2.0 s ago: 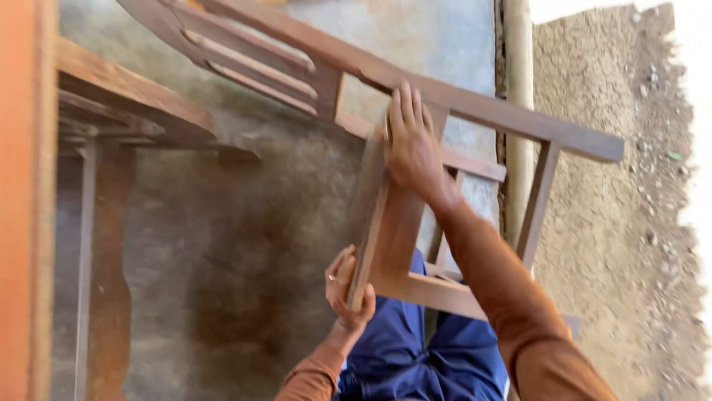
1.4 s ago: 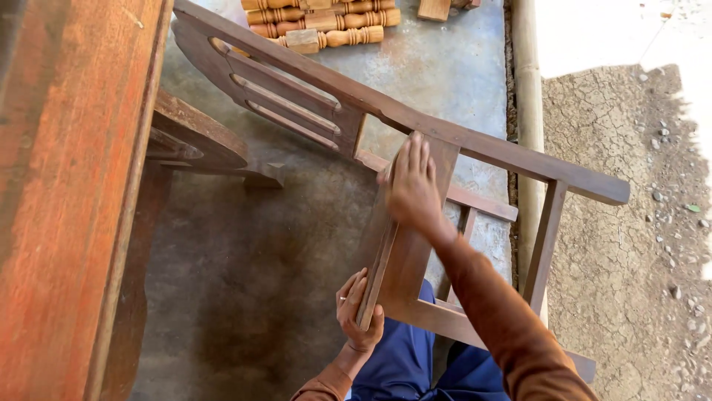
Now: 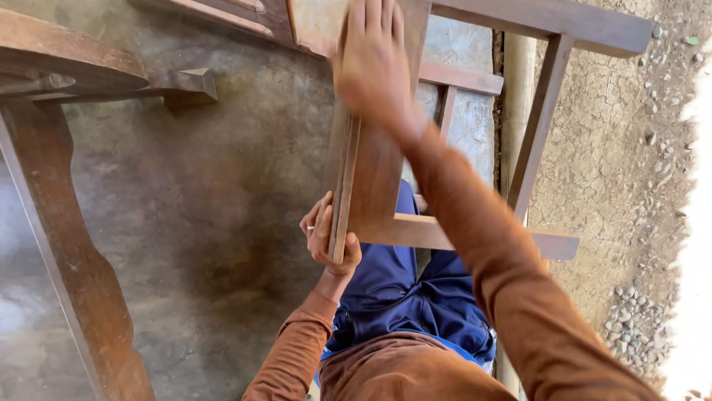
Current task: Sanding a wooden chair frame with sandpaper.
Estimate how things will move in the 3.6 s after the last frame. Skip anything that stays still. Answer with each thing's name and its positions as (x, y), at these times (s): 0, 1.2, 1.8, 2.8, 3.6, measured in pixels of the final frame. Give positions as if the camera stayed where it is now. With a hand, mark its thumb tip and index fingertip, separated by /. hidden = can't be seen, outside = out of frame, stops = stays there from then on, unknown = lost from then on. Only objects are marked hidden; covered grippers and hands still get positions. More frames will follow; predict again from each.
wooden chair with slatted back: (378, 134) (386, 123) (422, 185) (412, 143) (372, 149)
folded reddish sandpaper: (343, 45) hidden (584, 226) (557, 214) (537, 234)
left hand: (353, 229)/(333, 203) (352, 231)/(332, 203) (359, 236)/(337, 218) (512, 206)/(510, 149) (276, 71)/(273, 81)
right hand: (325, 53)/outside (576, 69)/(552, 60) (567, 235)/(588, 217) (544, 224)/(569, 207) (527, 238)/(549, 215)

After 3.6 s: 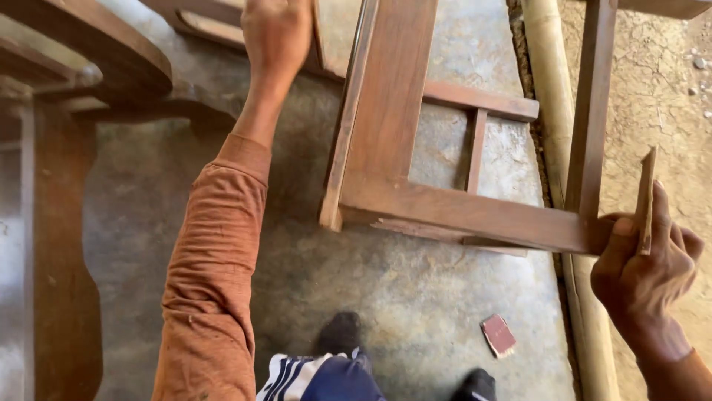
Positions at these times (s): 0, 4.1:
wooden chair with slatted back: (395, 89) (421, 85)
folded reddish sandpaper: (646, 200) (701, 68)
left hand: outside/(283, 28) (301, 102)/(286, 67)
right hand: (632, 208)/(661, 169) outside/(692, 68)

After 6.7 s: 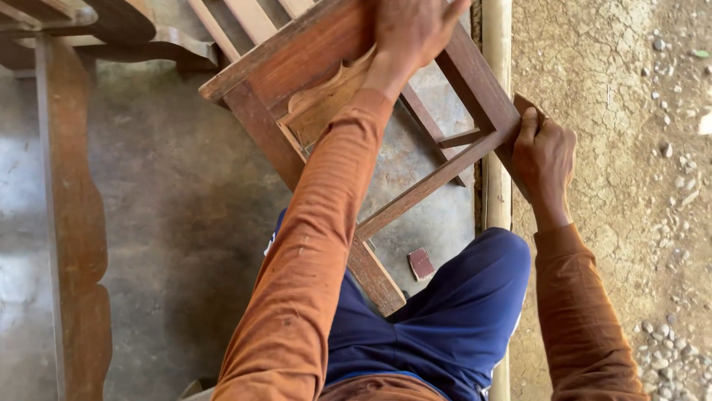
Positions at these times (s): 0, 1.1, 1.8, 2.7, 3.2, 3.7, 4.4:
wooden chair with slatted back: (328, 95) (339, 122) (372, 127) (368, 134) (354, 149) (359, 150) (379, 172)
folded reddish sandpaper: (530, 109) hidden (535, 173) (528, 158) (518, 162) hidden hidden
left hand: (484, 5)/(462, 7) (303, 106)/(272, 80) (284, 167)/(254, 171) (275, 162)/(254, 177) (274, 162)/(253, 177) (279, 161)/(248, 168) (287, 157)/(258, 162)
right hand: (532, 110)/(526, 152) (523, 119)/(519, 125) (527, 180)/(520, 159) (518, 198)/(526, 166) (509, 162)/(527, 139) (468, 154)/(492, 114) (503, 165)/(503, 164)

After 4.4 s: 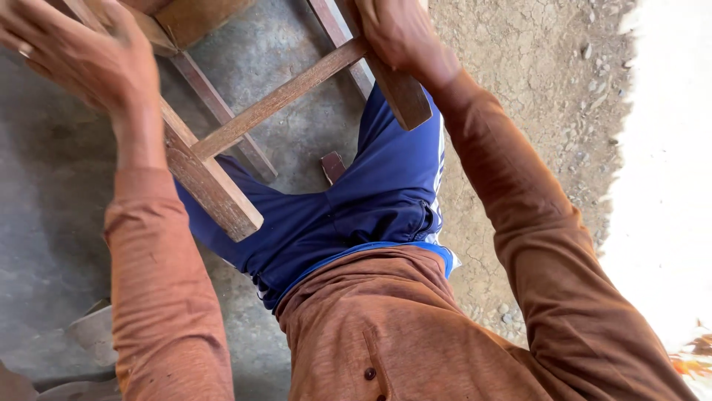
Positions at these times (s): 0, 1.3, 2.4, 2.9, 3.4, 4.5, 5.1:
wooden chair with slatted back: (217, 17) (200, 10) (203, 15) (195, 18) (214, 15) outside outside
folded reddish sandpaper: hidden (391, 56) (394, 81) (411, 88) (443, 41) outside outside
left hand: outside (259, 79)/(250, 115) (256, 80)/(250, 114) (254, 82)/(248, 113) (252, 77)/(245, 110) (242, 92)/(239, 110) (232, 190)/(168, 192)
right hand: (360, 2)/(367, 7) (382, 35)/(389, 36) (388, 67)/(399, 57) (404, 82)/(408, 98) (451, 0)/(446, 46) outside outside

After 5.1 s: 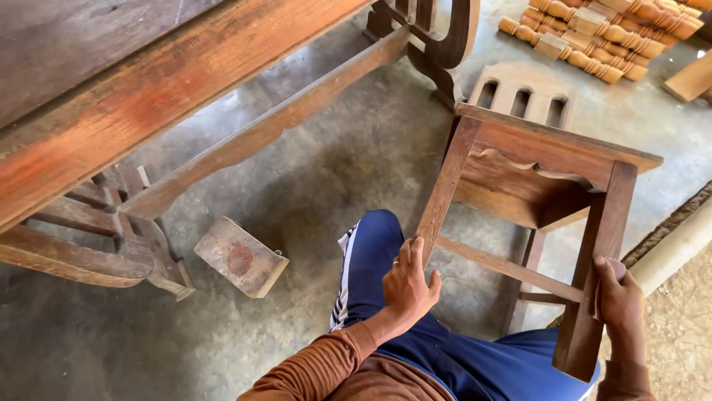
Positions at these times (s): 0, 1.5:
wooden chair with slatted back: (534, 189) (523, 164)
folded reddish sandpaper: (610, 278) (571, 255)
left hand: (433, 270)/(417, 236) (423, 204)/(412, 175)
right hand: (599, 258)/(598, 266) (589, 233)/(575, 246)

